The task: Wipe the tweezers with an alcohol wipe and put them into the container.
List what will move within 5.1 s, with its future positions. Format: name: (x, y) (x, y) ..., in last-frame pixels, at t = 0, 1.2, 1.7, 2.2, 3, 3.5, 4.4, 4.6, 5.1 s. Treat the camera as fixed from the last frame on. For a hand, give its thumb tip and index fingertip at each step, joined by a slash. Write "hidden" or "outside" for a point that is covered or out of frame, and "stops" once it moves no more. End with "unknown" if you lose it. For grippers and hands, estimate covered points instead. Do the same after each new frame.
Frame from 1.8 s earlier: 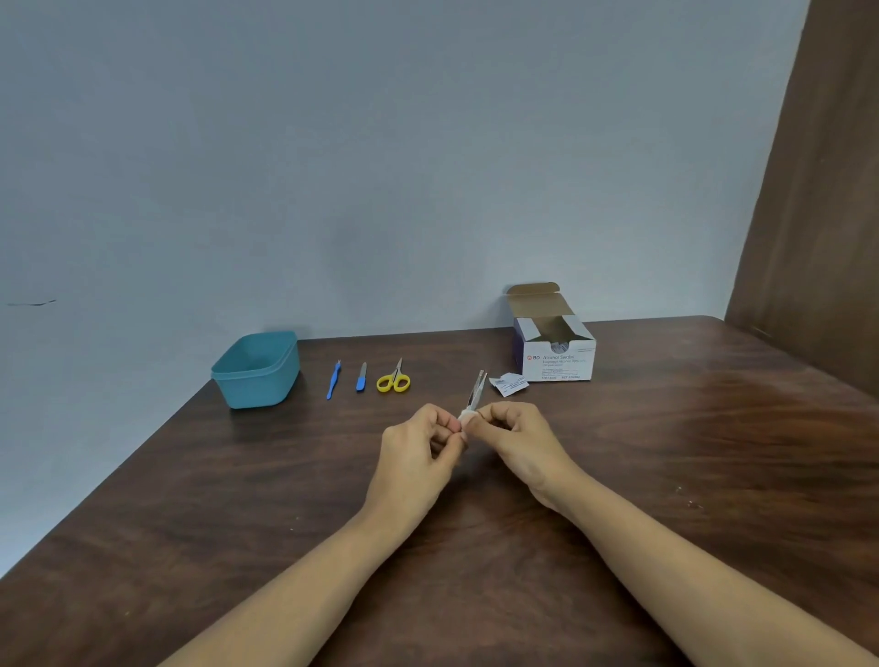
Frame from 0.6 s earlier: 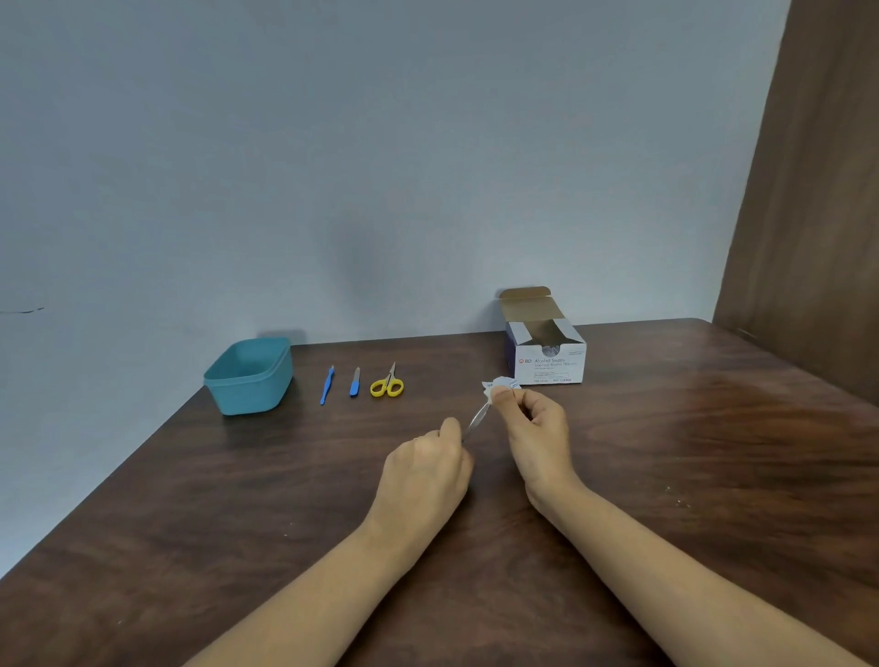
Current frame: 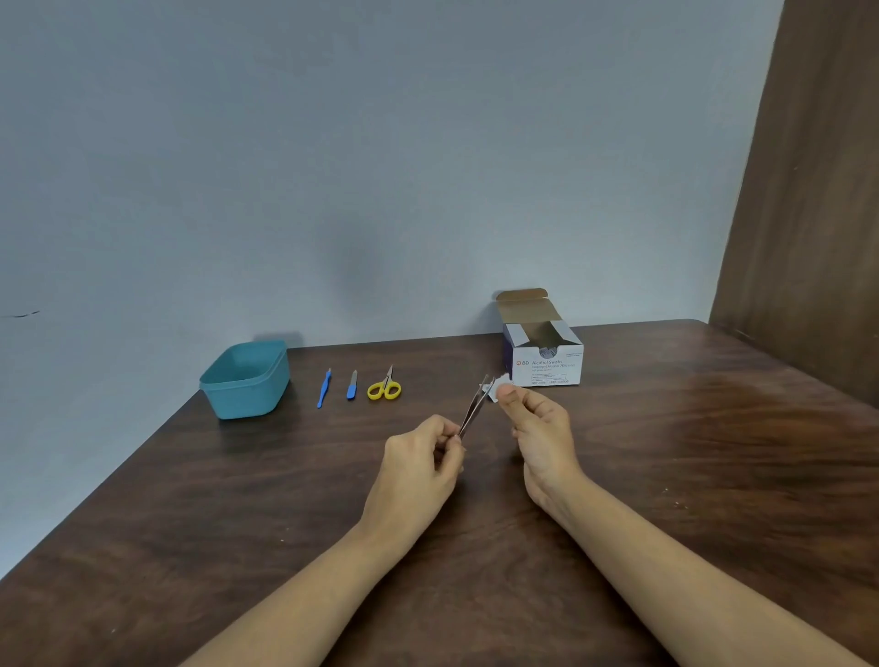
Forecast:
white alcohol wipe: (499, 388) (495, 389) (494, 389) (493, 391) (490, 394) (482, 396) (456, 423) (456, 424) (485, 399)
right hand: (500, 383)/(490, 387) (497, 385)/(491, 388) (488, 389)/(486, 389) (487, 391)/(486, 391) (481, 391)/(483, 395) (478, 397)/(481, 397) (450, 426)/(454, 428) (448, 428)/(455, 432) (483, 394)/(478, 412)

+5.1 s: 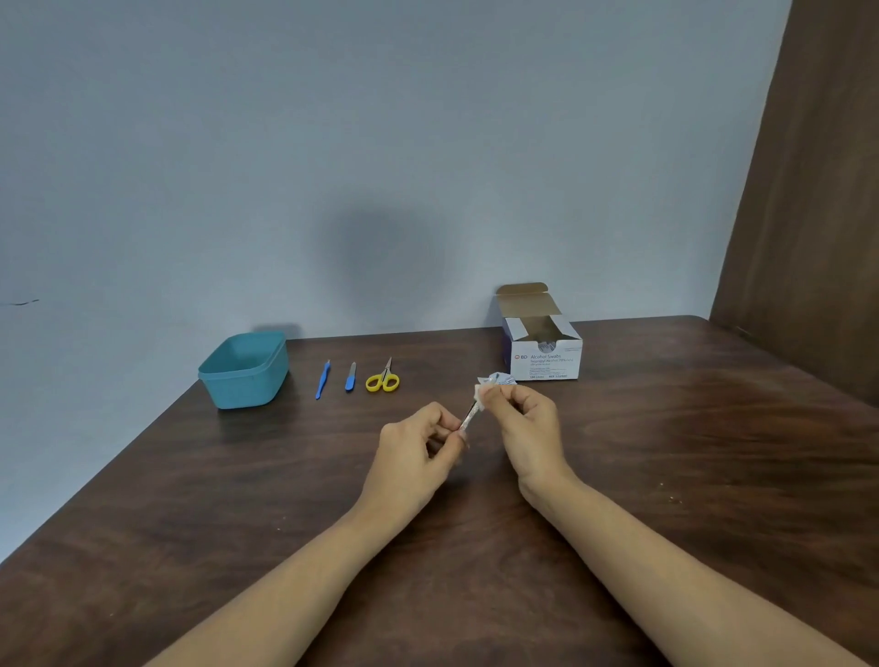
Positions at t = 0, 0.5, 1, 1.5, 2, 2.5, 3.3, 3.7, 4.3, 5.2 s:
white alcohol wipe: (482, 392) (469, 399) (453, 415) (470, 400) (494, 382) (497, 382) (495, 383) (470, 396) (478, 394) (453, 417)
right hand: (480, 386)/(475, 404) (468, 393)/(462, 408) (451, 418)/(444, 423) (470, 393)/(466, 409) (496, 384)/(489, 386) (497, 377)/(497, 384) (499, 377)/(489, 389) (465, 399)/(465, 397) (479, 390)/(475, 394) (450, 419)/(447, 429)

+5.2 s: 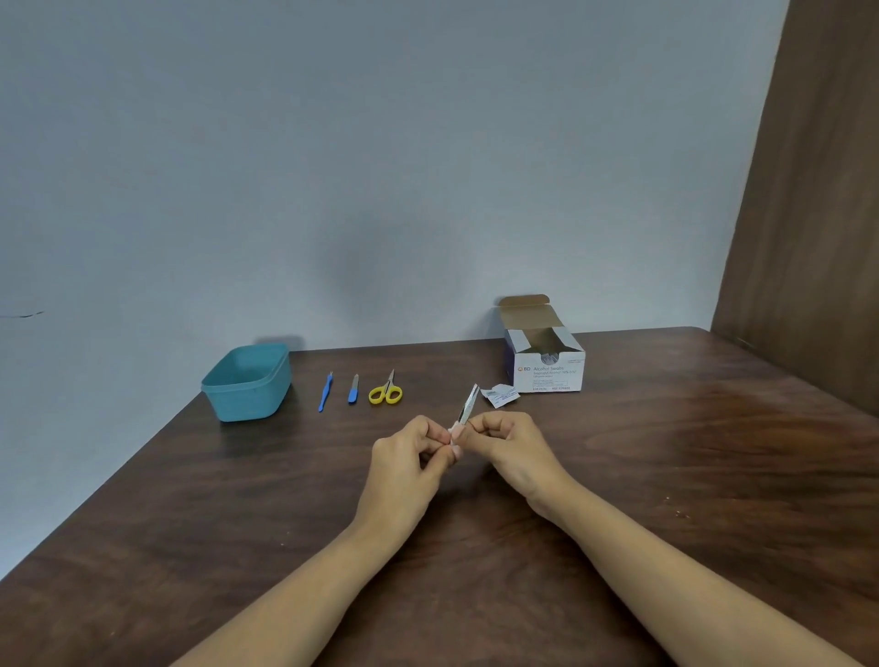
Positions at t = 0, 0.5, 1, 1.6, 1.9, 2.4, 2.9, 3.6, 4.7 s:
metal tweezers: (466, 413) (476, 423) (472, 429) (470, 407) (476, 418) (471, 404) stops
white alcohol wipe: (457, 430) (484, 407) (476, 413) (458, 429) (482, 409) (488, 397) (474, 411) (469, 414) (462, 419)
right hand: (454, 433)/(451, 442) (486, 395)/(472, 412) (477, 402)/(471, 428) (453, 422)/(450, 441) (483, 397)/(469, 414) (492, 392)/(485, 400) (472, 408)/(467, 415) (468, 411)/(467, 426) (459, 422)/(453, 421)

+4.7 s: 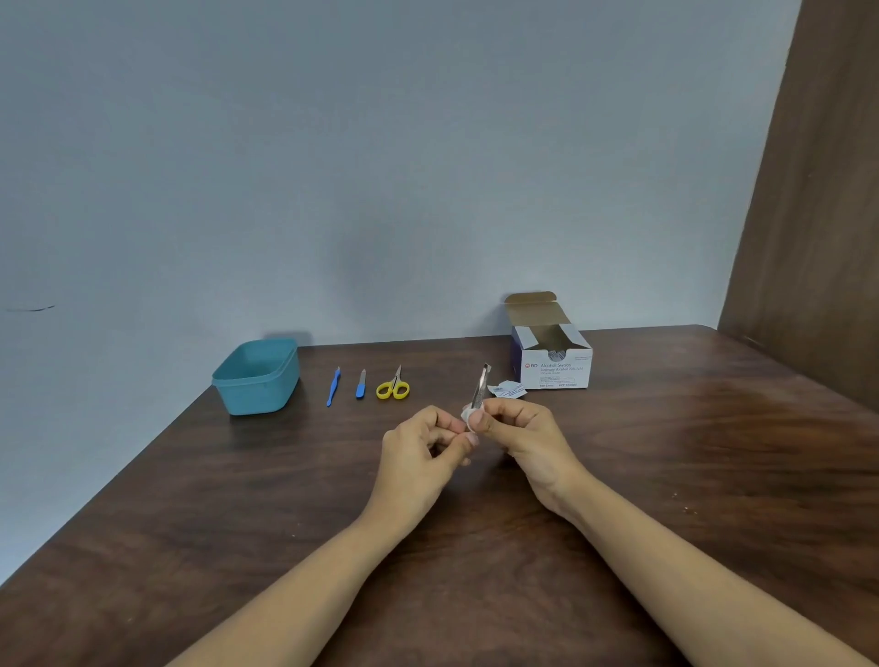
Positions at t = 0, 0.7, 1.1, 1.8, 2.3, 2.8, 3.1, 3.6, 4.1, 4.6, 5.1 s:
metal tweezers: (478, 399) (468, 402) (446, 410) (442, 410) (437, 407) (434, 403) (445, 408) (485, 388) stops
white alcohol wipe: (470, 414) (470, 419) (457, 438) (456, 444) (457, 441) (454, 433) (454, 433) (480, 403) (470, 404) (476, 407) (475, 411)
left hand: (476, 436)/(465, 436) (445, 403)/(457, 404) (450, 408)/(461, 412) (444, 409)/(449, 408) (439, 403)/(445, 401) (435, 402)/(441, 403) (450, 412)/(455, 413) (462, 415)/(467, 422) (469, 423)/(478, 427) (472, 428)/(483, 434) (473, 428)/(483, 439)
right hand: (467, 417)/(461, 416) (465, 415)/(466, 447) (450, 439)/(447, 450) (453, 459)/(452, 456) (456, 448)/(452, 451) (448, 435)/(450, 446) (449, 433)/(451, 446) (478, 404)/(469, 412) (468, 407)/(458, 406) (476, 402)/(461, 407) (471, 409)/(462, 419)

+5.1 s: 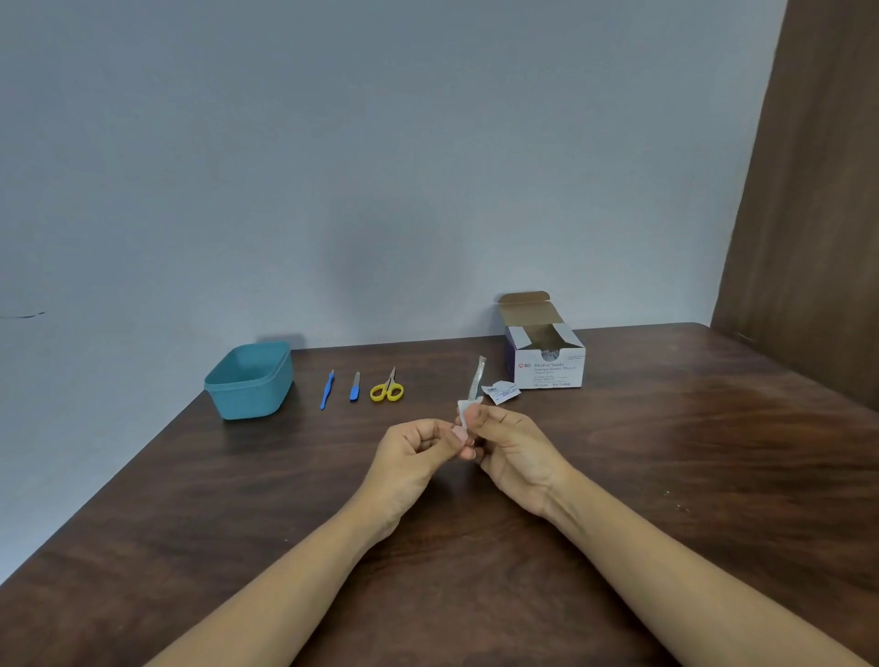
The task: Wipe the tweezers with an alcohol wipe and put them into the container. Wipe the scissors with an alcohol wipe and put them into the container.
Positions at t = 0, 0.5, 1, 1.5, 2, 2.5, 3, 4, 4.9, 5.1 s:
metal tweezers: (472, 395) (484, 396) (492, 405) (475, 394) (303, 348) (236, 350) (244, 358) (259, 374) hidden hidden
white alcohol wipe: (467, 411) (482, 397) (512, 377) (536, 379) (449, 395) (364, 379) (360, 393) (427, 361) (427, 364) (422, 380)
yellow-handled scissors: (389, 386) (389, 386) (389, 386) (389, 386) (389, 386) (389, 386) (389, 386) (389, 386) (399, 391) (404, 398)
left hand: (466, 429)/(476, 439) (469, 432)/(481, 445) (473, 438)/(485, 450) (457, 429)/(468, 438) (291, 366)/(292, 386) (217, 354)/(213, 355) (241, 368)/(235, 362) (341, 327)/(327, 342) (391, 383)/(372, 385) (399, 391)/(381, 395)
right hand: (463, 410)/(454, 420) (479, 393)/(467, 400) (506, 371)/(497, 380) (536, 366)/(528, 374) (445, 391)/(443, 399) (360, 371)/(359, 378) (356, 384)/(356, 390) (422, 356)/(422, 359) (423, 359)/(420, 360) (416, 375)/(415, 382)

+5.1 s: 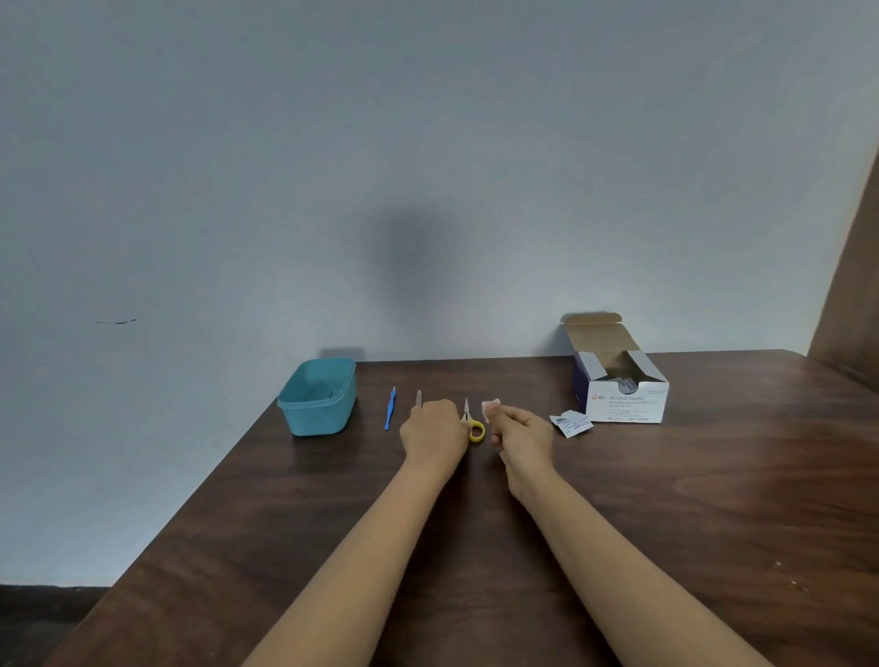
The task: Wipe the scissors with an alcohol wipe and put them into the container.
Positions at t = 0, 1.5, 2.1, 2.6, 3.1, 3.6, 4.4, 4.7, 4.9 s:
white alcohol wipe: (490, 408) (534, 432) (539, 425) (526, 433) (551, 421) stops
yellow-handled scissors: (468, 422) (493, 434) (502, 419) (485, 417) (506, 402) (539, 415) stops
left hand: (465, 417)/(446, 419) (437, 421)/(443, 416) (498, 421)/(514, 445) (507, 436)/(512, 448) (502, 436)/(509, 441) (520, 448)/(525, 457) stops
right hand: (485, 403)/(484, 409) (529, 428)/(525, 449) (530, 429)/(528, 443) (519, 435)/(501, 441) (543, 426)/(537, 414) (547, 424)/(543, 421) stops

